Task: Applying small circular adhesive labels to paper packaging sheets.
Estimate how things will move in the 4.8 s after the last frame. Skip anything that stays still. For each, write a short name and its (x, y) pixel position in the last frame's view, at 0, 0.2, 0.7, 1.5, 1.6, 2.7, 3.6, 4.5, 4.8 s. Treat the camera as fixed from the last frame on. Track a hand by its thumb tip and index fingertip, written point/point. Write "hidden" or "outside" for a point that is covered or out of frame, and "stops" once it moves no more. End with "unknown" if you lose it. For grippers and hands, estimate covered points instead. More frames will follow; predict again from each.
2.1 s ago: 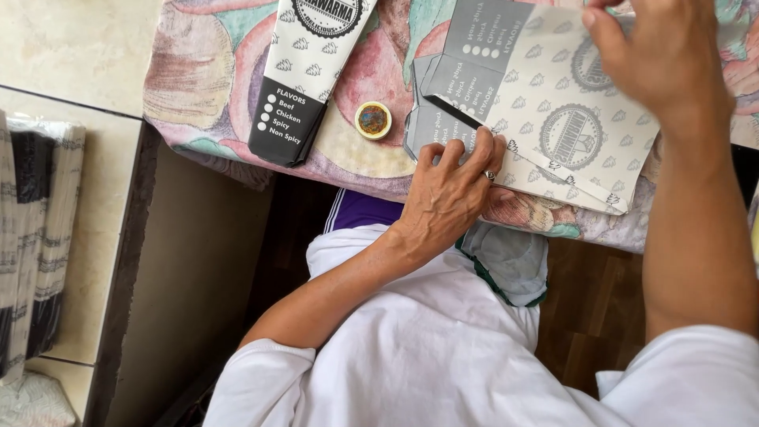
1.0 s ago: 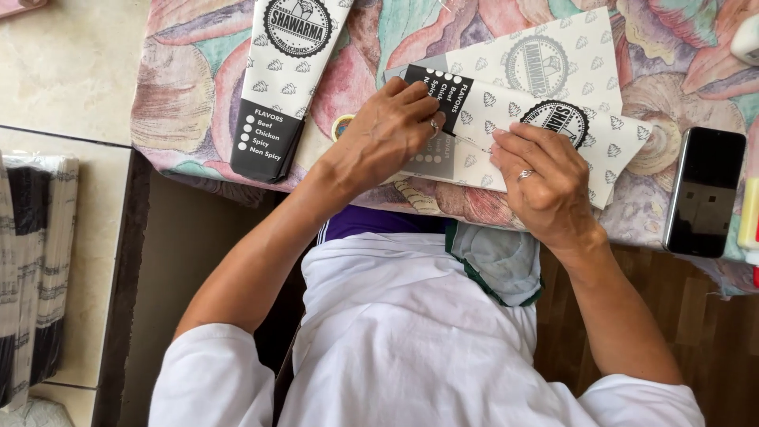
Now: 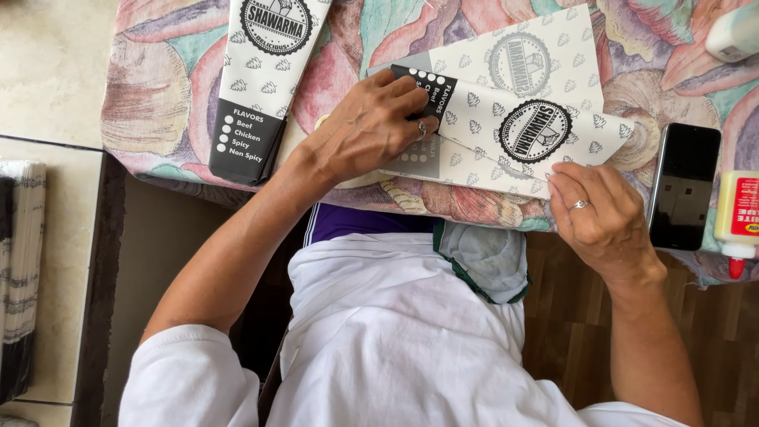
printed shawarma paper wrapper: (504, 122) (503, 120) (498, 127) (495, 125) (494, 124) (490, 123) (482, 125) (479, 126) (485, 123)
small round yellow cap: (323, 123) (323, 123) (323, 123) (323, 123) (323, 123) (323, 123) (461, 122) (490, 103) (587, 115)
left hand: (437, 121)/(410, 127) (429, 126)/(425, 127) (426, 131)/(413, 146) (433, 144)/(425, 149) (435, 145)/(431, 150) (474, 209)/(491, 148) (454, 195)/(482, 152) (457, 210)/(493, 153) (459, 224)/(496, 151)
right hand: (557, 174)/(557, 174) (563, 165)/(565, 171) (551, 174)/(555, 176) (564, 183)/(562, 185) (565, 184)/(562, 187) (519, 155)/(538, 170) (464, 124)/(445, 115) (488, 113)/(484, 100) (576, 120)/(581, 106)

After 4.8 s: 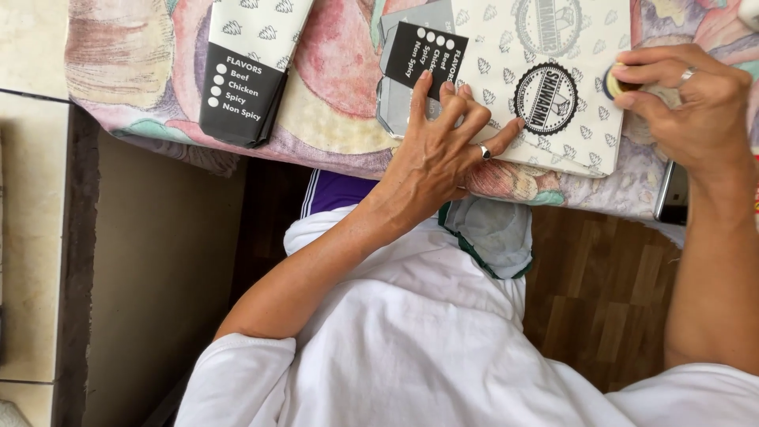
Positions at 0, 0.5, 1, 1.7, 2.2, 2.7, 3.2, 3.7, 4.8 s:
printed shawarma paper wrapper: (512, 85) (519, 84) (517, 84) (518, 87) (530, 86) (539, 95) (538, 97) (269, 22) (259, 27)
small round yellow cap: (620, 81) (412, 42) (590, 72) (632, 90) (398, 38) (656, 97) (665, 97) (660, 96) (667, 102)
left hand: (473, 196)/(524, 117) (467, 187)/(516, 124) (468, 196)/(525, 119) (470, 197)/(524, 120) (468, 193)/(517, 126) (503, 157)/(529, 118) (488, 103)/(547, 109) (246, 23)/(199, 17) (370, 101)/(323, 14)
right hand: (608, 86)/(617, 70) (418, 48)/(414, 34) (577, 79)/(584, 66) (619, 100)/(631, 81) (399, 52)/(395, 33) (651, 96)/(658, 77) (656, 107)/(668, 85) (650, 110)/(662, 86) (574, 190)/(645, 132)

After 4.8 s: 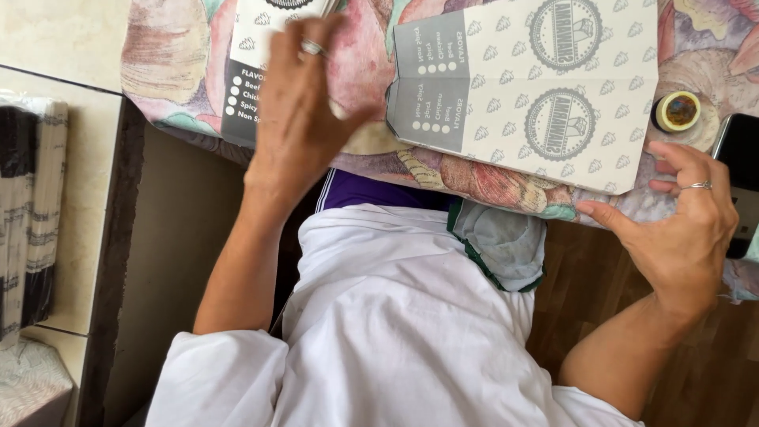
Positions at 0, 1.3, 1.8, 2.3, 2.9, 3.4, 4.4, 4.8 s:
left hand: (376, 101)/(328, 18) (426, 148)/(410, 105) (425, 145)/(406, 108) (430, 133)/(406, 112) (425, 146)/(407, 108) (428, 148)/(408, 107) (433, 137)/(406, 107) (436, 149)/(408, 103)
right hand: (579, 201)/(656, 145) (532, 168)/(550, 149) (509, 162)/(520, 147) (505, 165)/(520, 149) (508, 155)/(523, 148) (509, 152)/(522, 149) (511, 148)/(523, 149) (513, 139)/(527, 148)

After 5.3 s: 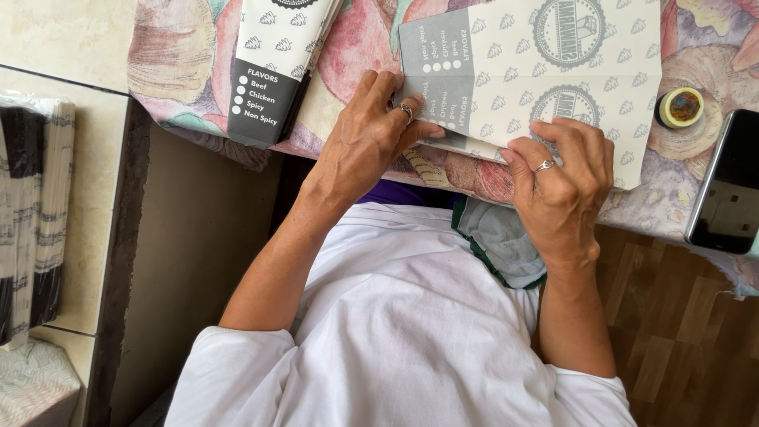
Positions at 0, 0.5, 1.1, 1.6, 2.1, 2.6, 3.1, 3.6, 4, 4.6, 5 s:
left hand: (438, 126)/(415, 99) (437, 150)/(414, 102) (422, 130)/(415, 127) (421, 126)/(415, 123) (420, 123)/(411, 119) (421, 115)/(406, 126) (421, 115)/(407, 120) (424, 118)/(448, 117) (432, 164)/(452, 128) (462, 204)/(486, 141) (450, 211)/(496, 142)
right hand: (504, 137)/(515, 146) (473, 130)/(477, 138) (474, 131)/(478, 143) (472, 135)/(478, 142) (476, 133)/(483, 140) (473, 133)/(482, 130) (472, 133)/(480, 127) (474, 132)/(480, 128) (498, 139)/(516, 142) (516, 142)/(534, 141) (517, 142)/(537, 146)

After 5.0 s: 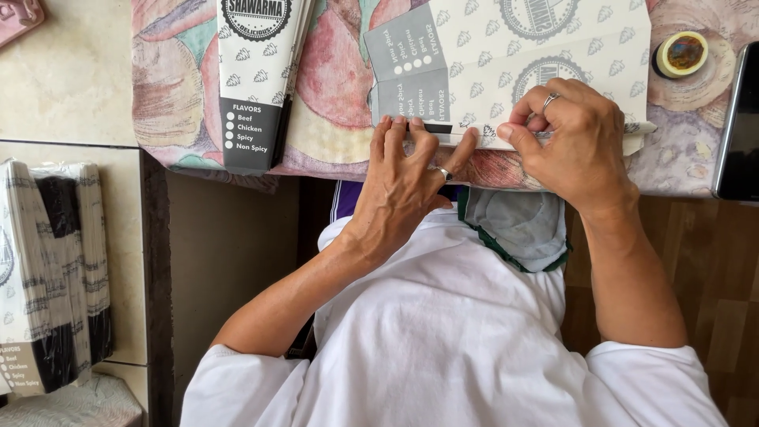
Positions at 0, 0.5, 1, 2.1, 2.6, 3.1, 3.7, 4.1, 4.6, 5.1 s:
small round yellow cap: (682, 53) (682, 53) (682, 53) (682, 53) (682, 53) (554, 134) (519, 145) (624, 136) (556, 136) (502, 133)
left hand: (449, 206)/(476, 132) (429, 152)/(492, 131) (426, 148)/(506, 135) (421, 147)/(507, 131) (425, 154)/(505, 131) (420, 151)/(506, 129) (421, 154)/(504, 129) (428, 155)/(506, 127) (455, 170)/(452, 125) (447, 175)/(455, 122)
right hand: (503, 127)/(522, 127) (542, 133)/(552, 126) (537, 130)/(555, 125) (575, 134)/(606, 122) (665, 108)/(674, 90) (542, 147)/(558, 122) (513, 157)/(523, 141) (599, 145)/(615, 133) (531, 149)/(544, 135) (482, 142)/(488, 118)

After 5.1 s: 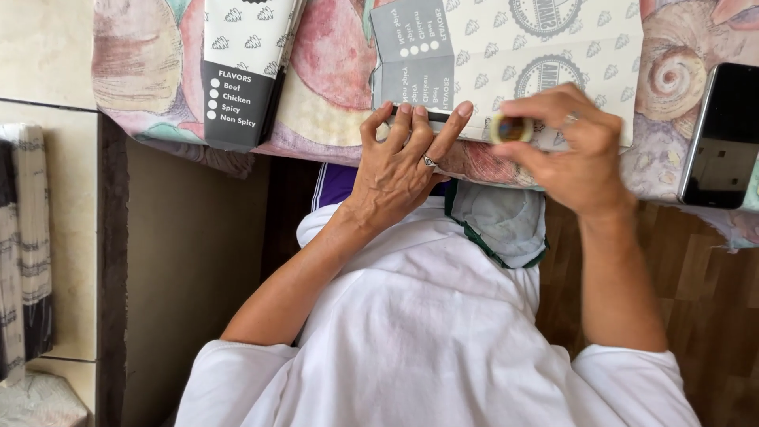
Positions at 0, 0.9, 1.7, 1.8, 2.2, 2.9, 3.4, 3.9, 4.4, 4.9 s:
printed shawarma paper wrapper: (510, 50) (513, 52) (512, 53) (513, 51) (514, 52) (517, 56) (511, 52) (518, 30) (519, 38) (511, 32)
small round yellow cap: (511, 128) hidden hidden hidden hidden (332, 87) stops
left hand: (441, 169)/(461, 114) (470, 132)/(470, 113) (359, 97)/(359, 83) (404, 109)/(398, 86) (377, 95)/(371, 78) (404, 110)/(380, 133) (435, 96)/(424, 97) (466, 153)/(451, 128) (482, 157)/(453, 120) (485, 150)/(462, 94)
right hand: (488, 136)/(499, 112) (509, 135)/(506, 134) (503, 136)/(505, 133) (503, 139)/(505, 135) (499, 142)/(505, 133) (507, 126)/(508, 126) (507, 115)/(516, 126) (544, 93)/(548, 106) (498, 82)/(516, 118) outside

